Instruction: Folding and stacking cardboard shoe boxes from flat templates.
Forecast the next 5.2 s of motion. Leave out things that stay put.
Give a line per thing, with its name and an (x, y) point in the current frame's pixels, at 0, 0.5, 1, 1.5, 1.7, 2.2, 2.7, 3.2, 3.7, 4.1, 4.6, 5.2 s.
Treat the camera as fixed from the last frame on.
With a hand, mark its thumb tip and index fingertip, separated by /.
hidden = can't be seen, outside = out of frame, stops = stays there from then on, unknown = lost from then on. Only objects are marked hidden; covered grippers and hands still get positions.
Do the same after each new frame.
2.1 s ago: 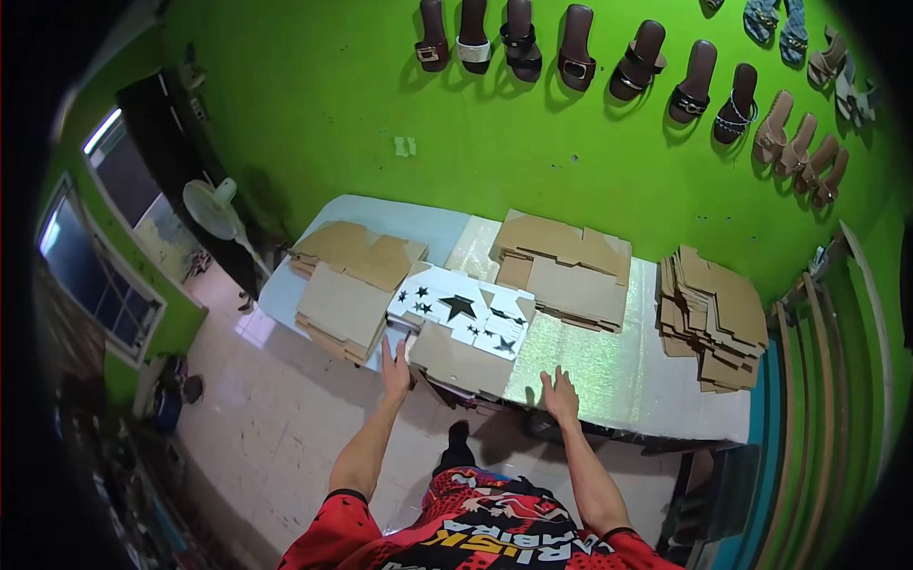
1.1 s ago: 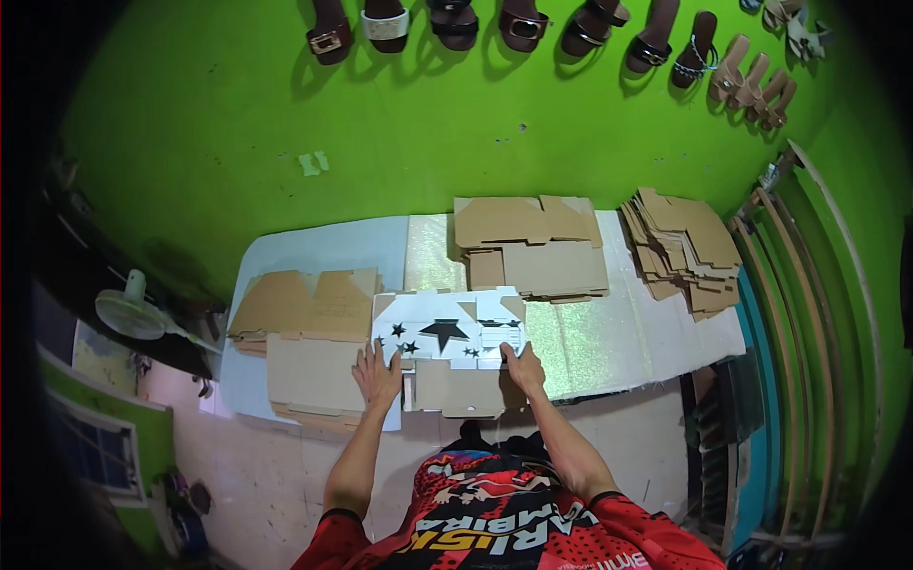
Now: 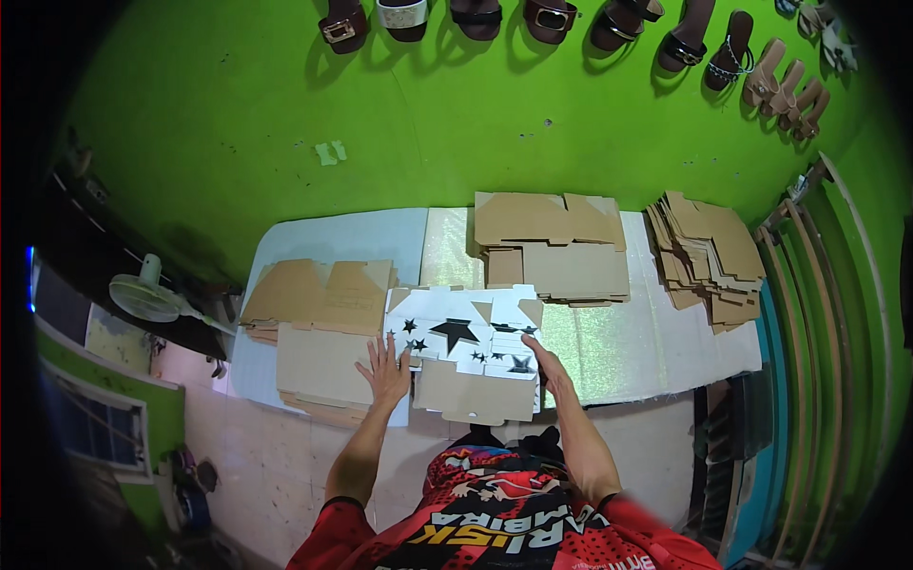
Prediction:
bunch of white star-printed box templates: (464, 349) (555, 354) (590, 357) (588, 357) (583, 351) (561, 238) (561, 238) (561, 238) (561, 238) hidden hidden hidden
bunch of white star-printed box templates: hidden hidden hidden hidden hidden (600, 353) (593, 354) (593, 359) (595, 363) (573, 248) (560, 241) (560, 241)
left hand: (411, 351)/(391, 331) (496, 368)/(480, 350) (540, 352)/(504, 336) (531, 357)/(513, 353) (524, 353)/(504, 345) (509, 245)/(463, 248) (537, 353)/(504, 356) (544, 363)/(506, 350) (531, 371)/(510, 366) (502, 243)/(475, 237) (534, 355)/(505, 357) (528, 383)/(512, 384)
right hand: (528, 337)/(525, 347) (617, 338)/(618, 345) (622, 347)/(644, 324) (643, 342)/(653, 338) (645, 334)/(654, 328) (652, 246)/(658, 253) (643, 338)/(653, 341) (635, 350)/(658, 337) (655, 357)/(665, 348) (644, 245)/(652, 246) (641, 346)/(652, 352) (652, 363)/(657, 368)

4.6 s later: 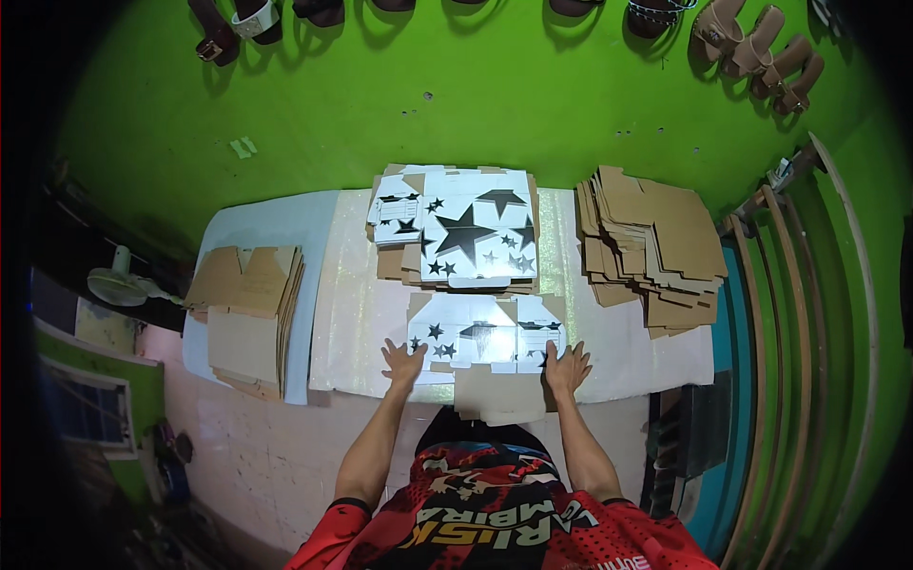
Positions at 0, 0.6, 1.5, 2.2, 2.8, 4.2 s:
bunch of white star-printed box templates: (485, 349) (484, 369) (450, 204) (449, 209) (462, 200) (462, 200)
left hand: (429, 345)/(407, 344) (413, 375)/(405, 373) (410, 263)/(425, 204) (422, 259)/(417, 212) (367, 365)/(332, 332) (236, 348)/(228, 346)
right hand: (550, 341)/(569, 347) (555, 364)/(568, 367) (450, 264)/(463, 222) (457, 251)/(473, 214) (390, 311)/(390, 272) (293, 367)/(307, 338)

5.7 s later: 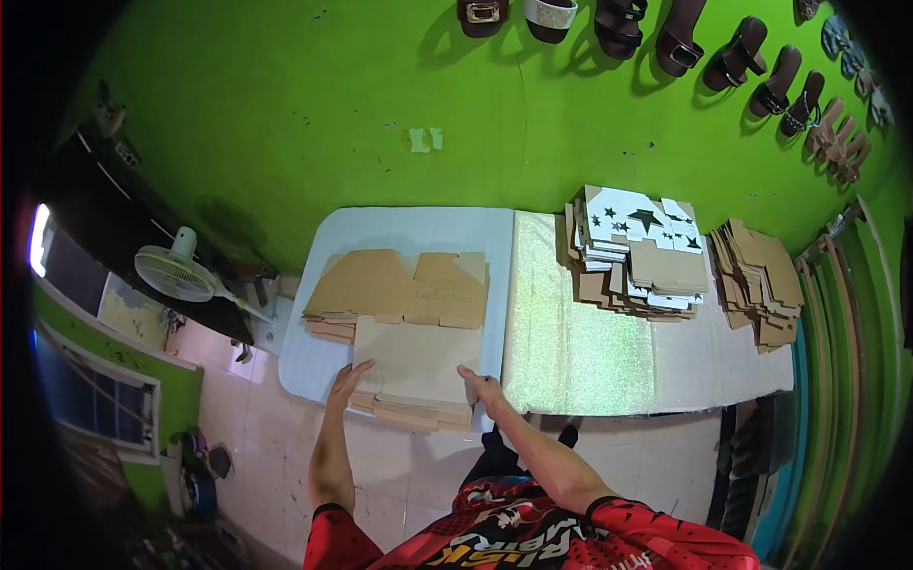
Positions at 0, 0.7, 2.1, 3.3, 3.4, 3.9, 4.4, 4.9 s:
brown cardboard shoe box: (411, 325) (501, 348) (581, 344) (536, 388) (538, 391) (592, 310) (701, 328) (689, 377)
stack of flat brown box templates: (407, 338) (481, 353) (495, 351) stops
left hand: (375, 363)/(367, 364) (477, 402)/(442, 394) (522, 440)/(508, 426) (586, 398)/(565, 365) (583, 401)/(565, 366) (628, 328)/(616, 303) (716, 351)/(711, 341) (668, 443)/(659, 406)
right hand: (461, 367)/(473, 383) (580, 392)/(585, 387) (633, 335)/(655, 311) (588, 375)/(584, 354) (587, 378)/(581, 357) (651, 317)/(649, 290) (705, 375)/(706, 361) (700, 414)/(696, 409)

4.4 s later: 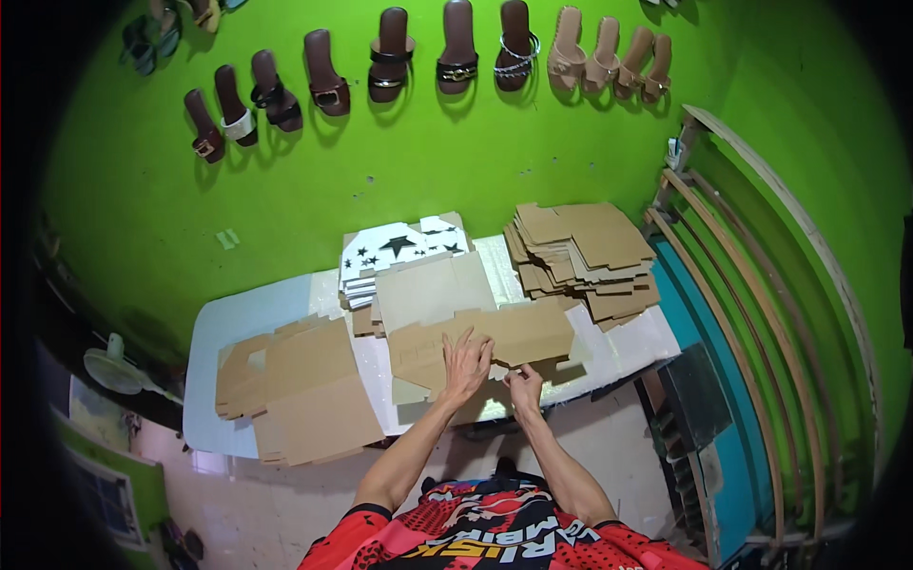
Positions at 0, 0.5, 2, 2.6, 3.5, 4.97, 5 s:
brown cardboard shoe box: (471, 328) (481, 381) (437, 376) (441, 366) (447, 375) (432, 375) (431, 376)
left hand: (492, 347)/(489, 337) (482, 453)/(457, 416) (392, 431)/(370, 427) (427, 386)/(375, 344) (414, 383)/(368, 346) (344, 380)/(340, 374) (344, 380)/(340, 374)
right hand: (508, 374)/(510, 359) (522, 417)/(525, 411) (433, 330)/(430, 327) (446, 303)/(447, 282) (506, 304)/(500, 294) (466, 362)/(442, 334) (465, 363)/(439, 333)

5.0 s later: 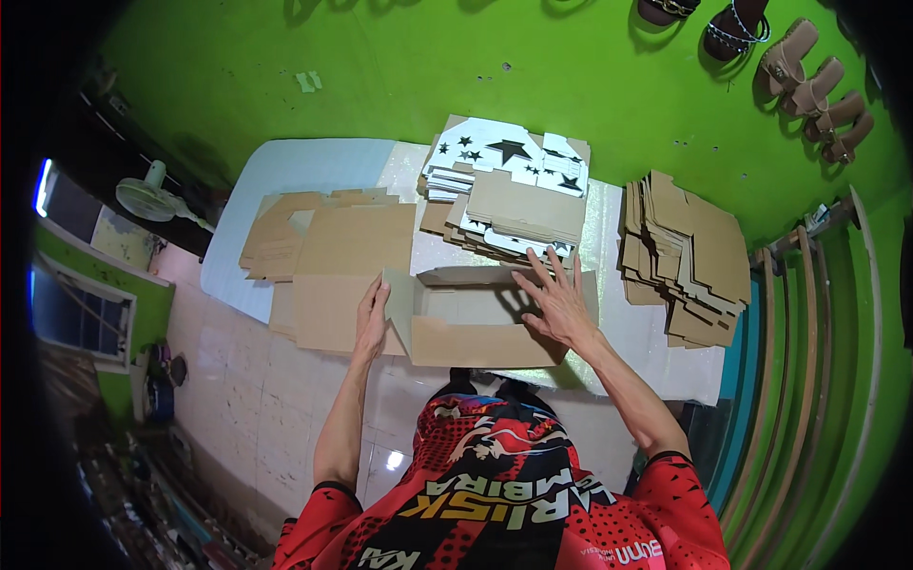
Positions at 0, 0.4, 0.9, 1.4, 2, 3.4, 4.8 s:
brown cardboard shoe box: (485, 318) (485, 319) (490, 316) (500, 321) (486, 321) (480, 325) (493, 355)
left hand: (387, 286)/(385, 273) (392, 289)/(389, 275) (441, 328)/(431, 296) (453, 318)/(441, 284) (442, 309)/(430, 268) (506, 371)/(500, 339) (419, 298)/(418, 325)
right hand: (526, 319)/(515, 277) (519, 327)/(509, 267) (518, 325)/(511, 263) (567, 326)/(612, 296) (534, 337)/(541, 317) (503, 313)/(508, 275) (567, 312)/(569, 317)

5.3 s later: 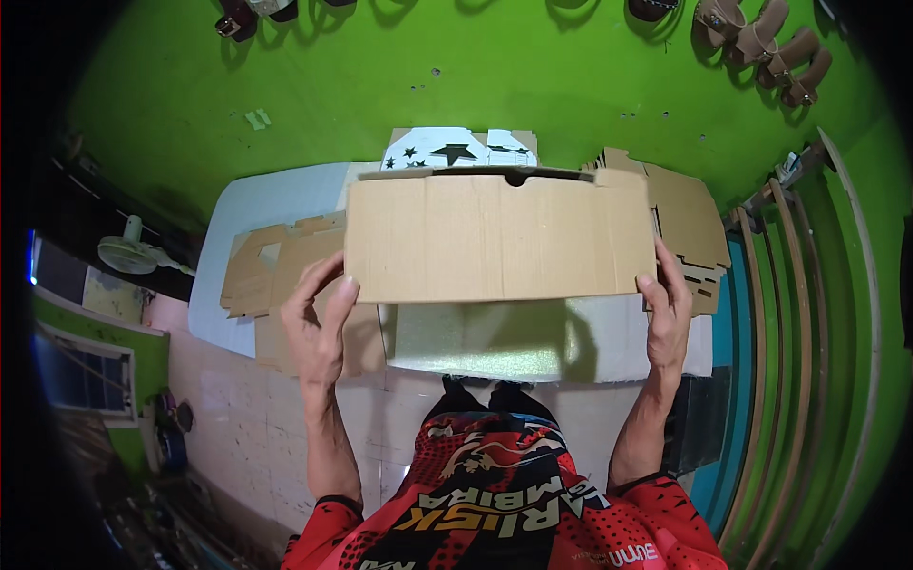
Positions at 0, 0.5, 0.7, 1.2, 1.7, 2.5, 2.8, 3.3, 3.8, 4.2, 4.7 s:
brown cardboard shoe box: (499, 237) (476, 319) (479, 340) (475, 325) (476, 327) (473, 312) stops
left hand: (354, 285)/(348, 257) (402, 386)/(394, 350) (416, 399)/(409, 360) (393, 349)/(402, 339) (389, 348)/(403, 336) (408, 345)/(395, 314) (394, 342)/(393, 314) (410, 324)/(396, 299) (409, 323)/(398, 303) (435, 336)/(414, 307) (420, 323)/(402, 300)
right hand: (638, 273)/(642, 241) (549, 377)/(564, 341) (534, 385)/(560, 346) (525, 376)/(539, 343) (504, 375)/(492, 347) (530, 322)/(546, 294) (551, 331)/(558, 314) (541, 338)/(558, 314) (544, 336)/(564, 316) (527, 339)/(548, 311) (537, 321)/(550, 299)

